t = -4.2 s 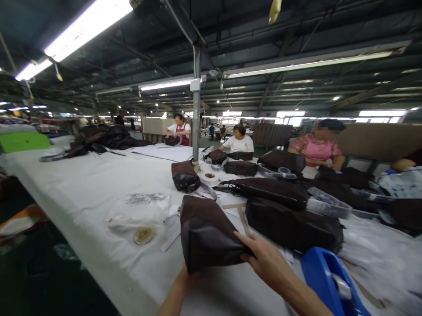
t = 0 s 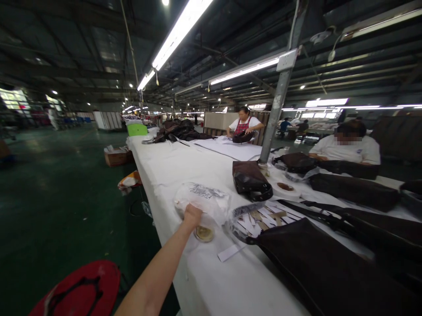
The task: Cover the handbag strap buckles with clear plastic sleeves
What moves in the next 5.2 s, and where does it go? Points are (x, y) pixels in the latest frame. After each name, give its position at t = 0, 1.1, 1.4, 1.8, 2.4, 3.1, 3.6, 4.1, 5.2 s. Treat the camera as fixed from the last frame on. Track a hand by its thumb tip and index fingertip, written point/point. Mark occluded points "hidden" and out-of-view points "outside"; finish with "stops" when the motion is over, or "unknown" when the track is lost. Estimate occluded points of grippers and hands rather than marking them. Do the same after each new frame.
brown suede and leather handbag: (326, 272) (326, 272) (326, 272) (326, 272) (338, 287) (337, 288) (342, 289) stops
small clear plastic sleeve: hidden (241, 312) outside outside outside outside outside outside outside
left hand: (205, 206)/(203, 208) (244, 299)/(238, 303) outside outside outside outside outside outside outside

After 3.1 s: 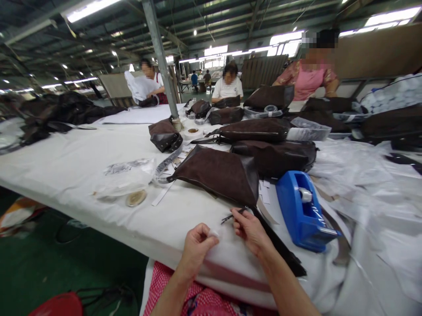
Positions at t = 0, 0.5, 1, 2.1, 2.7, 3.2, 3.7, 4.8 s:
small clear plastic sleeve: (216, 241) (221, 241) (225, 236) (223, 238) (225, 235) (231, 228) (235, 229) (237, 229)
left hand: (218, 238)/(207, 242) (221, 236)/(217, 241) (224, 233)/(219, 239) (222, 232)/(218, 238) (224, 230)/(221, 235) (233, 227)/(235, 231) (237, 222)/(238, 232) (237, 219)/(238, 229)
right hand: (230, 209)/(234, 212) (239, 216)/(241, 216) (239, 215)/(240, 215) (240, 213)/(240, 213) (237, 215)/(238, 216) (235, 217)/(236, 219) (261, 220)/(254, 207) (258, 234)/(247, 230)

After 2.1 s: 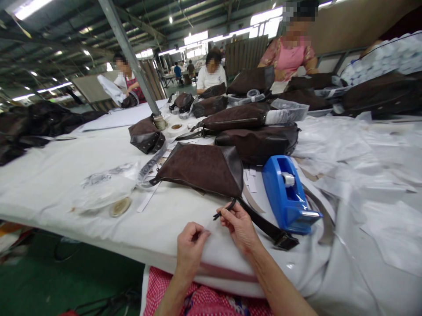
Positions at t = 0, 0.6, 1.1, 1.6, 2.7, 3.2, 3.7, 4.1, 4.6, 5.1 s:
brown suede and leather handbag: (203, 169) (203, 171) (202, 170) (200, 171) (205, 178) stops
small clear plastic sleeve: (209, 237) (211, 233) (215, 227) (220, 226) (222, 226) (218, 230) (216, 233) (208, 244) (215, 237) (217, 235)
left hand: (207, 232)/(203, 238) (209, 229)/(207, 235) (216, 225)/(220, 229) (221, 219)/(224, 229) (222, 216)/(223, 225) (217, 221)/(216, 229) (214, 224)/(214, 234) (206, 220)/(210, 235) (212, 230)/(216, 236) (214, 237)/(218, 228)
right hand: (221, 210)/(224, 209) (219, 212)/(222, 212) (217, 215)/(220, 216) (246, 213)/(239, 200) (244, 228)/(233, 224) (218, 248)/(210, 252) (217, 224)/(224, 231) (217, 222)/(228, 236) (218, 223)/(227, 234) (223, 223)/(224, 234)

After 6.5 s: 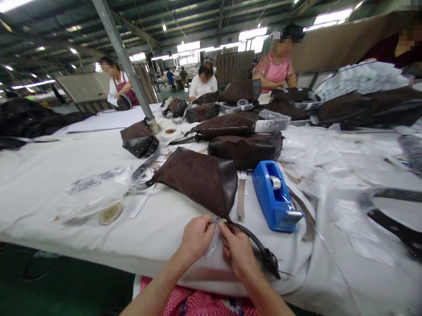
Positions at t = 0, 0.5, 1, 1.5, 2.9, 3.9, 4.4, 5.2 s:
small clear plastic sleeve: (214, 239) (216, 232) (211, 251) (213, 244) (216, 232) (216, 238) (214, 234) (210, 237)
left hand: (212, 225)/(213, 233) (211, 228)/(212, 237) (213, 235)/(211, 231) (217, 229)/(217, 236) (205, 234)/(211, 239) (210, 239)/(215, 234) (212, 233)/(216, 234) (213, 235)/(210, 232)

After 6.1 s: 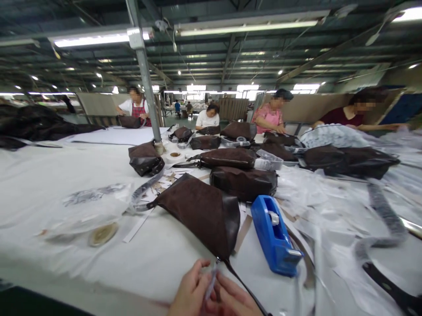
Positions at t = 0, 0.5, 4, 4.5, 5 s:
small clear plastic sleeve: (212, 283) (217, 257) (214, 247) stops
left hand: (211, 271)/(212, 266) (213, 265)/(216, 233) (199, 315)/(192, 315) (100, 250)/(102, 243) (129, 246)/(129, 253)
right hand: (221, 286)/(210, 274) (238, 295)/(236, 285) (204, 307)/(202, 302) unknown

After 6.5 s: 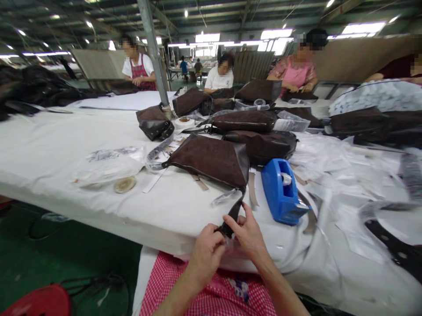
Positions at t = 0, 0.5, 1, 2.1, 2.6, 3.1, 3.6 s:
small clear plastic sleeve: (226, 247) (214, 258) (214, 262) (227, 265) (221, 263) (220, 263) (223, 259)
left hand: (225, 252)/(227, 256) (210, 260)/(207, 261) (205, 259)/(203, 262) (226, 275)/(219, 273) (220, 275)/(214, 268) (217, 273)/(212, 269) (217, 262)/(219, 262)
right hand: (226, 213)/(237, 203) (220, 233)/(217, 230) (229, 239)/(230, 228) (233, 245)/(232, 230) (228, 245)/(228, 232) stops

